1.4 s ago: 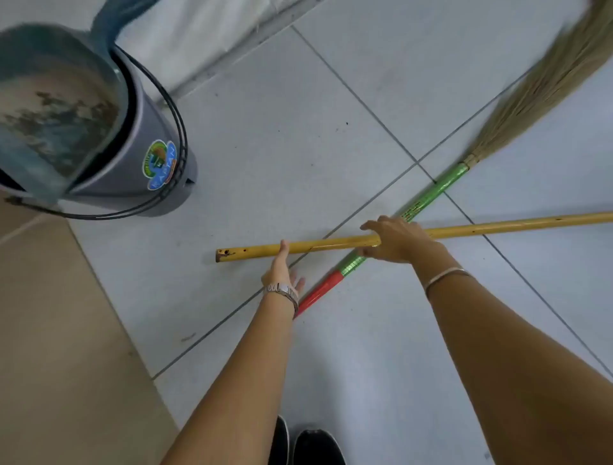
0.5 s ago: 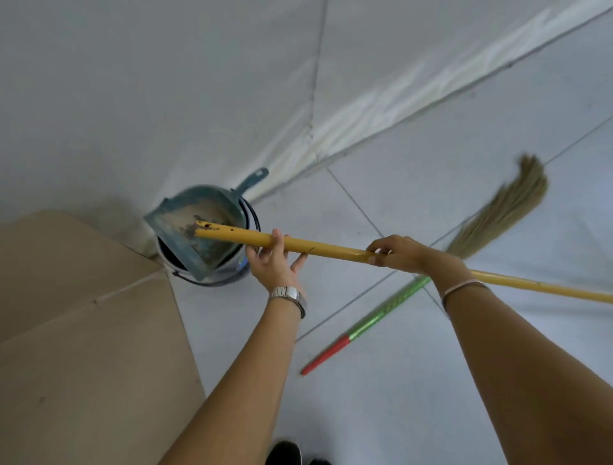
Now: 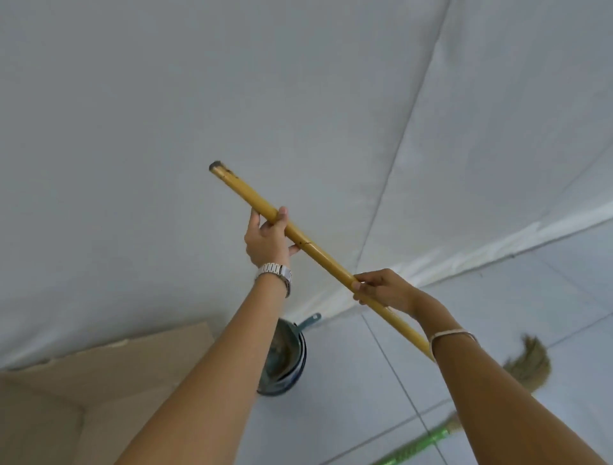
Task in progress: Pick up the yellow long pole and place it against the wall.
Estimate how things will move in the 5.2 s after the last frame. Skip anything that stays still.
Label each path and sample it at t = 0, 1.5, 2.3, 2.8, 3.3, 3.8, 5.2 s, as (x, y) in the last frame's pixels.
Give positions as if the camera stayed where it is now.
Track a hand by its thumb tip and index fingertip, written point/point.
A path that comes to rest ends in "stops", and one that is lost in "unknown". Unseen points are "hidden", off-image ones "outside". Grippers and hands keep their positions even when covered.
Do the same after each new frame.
yellow long pole with blue mop head: (407, 332) hidden outside outside outside outside outside

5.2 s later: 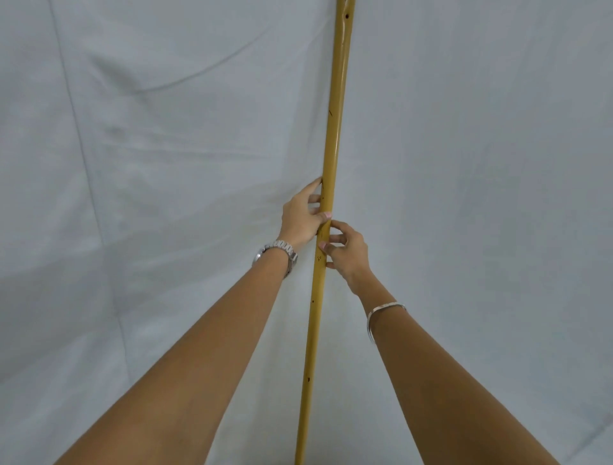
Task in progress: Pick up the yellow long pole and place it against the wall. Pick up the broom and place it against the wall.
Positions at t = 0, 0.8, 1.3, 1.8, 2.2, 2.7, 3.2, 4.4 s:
yellow long pole with blue mop head: (318, 288) (316, 286) (315, 308) stops
left hand: (330, 214)/(320, 176) (327, 224)/(319, 203) (319, 295)/(322, 265) outside outside outside outside outside
right hand: (322, 244)/(322, 225) (323, 241)/(329, 238) (391, 297)/(404, 276) outside outside outside outside outside

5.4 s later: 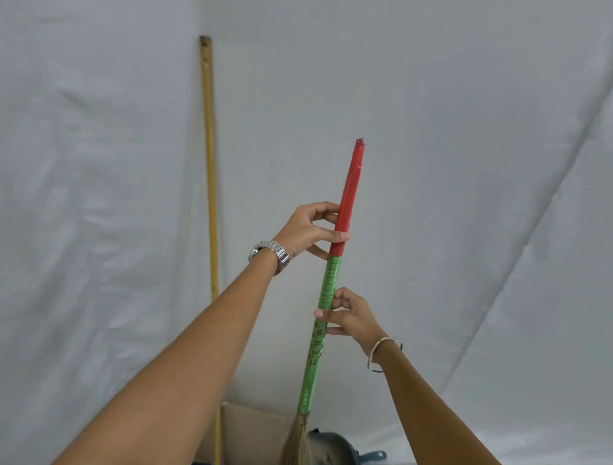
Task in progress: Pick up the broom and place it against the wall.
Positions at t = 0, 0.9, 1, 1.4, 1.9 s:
grass broom with red and green handle: (307, 388) (39, 310) (46, 309) (91, 306) (102, 313)
left hand: (347, 239)/(346, 216) (126, 208)/(132, 189) (128, 218)/(135, 200) (137, 255)/(146, 241) (135, 275)/(131, 263)
right hand: (315, 316)/(325, 307) (120, 275)/(131, 268) (122, 280)/(132, 274) (134, 300)/(146, 298) (138, 314)/(149, 312)

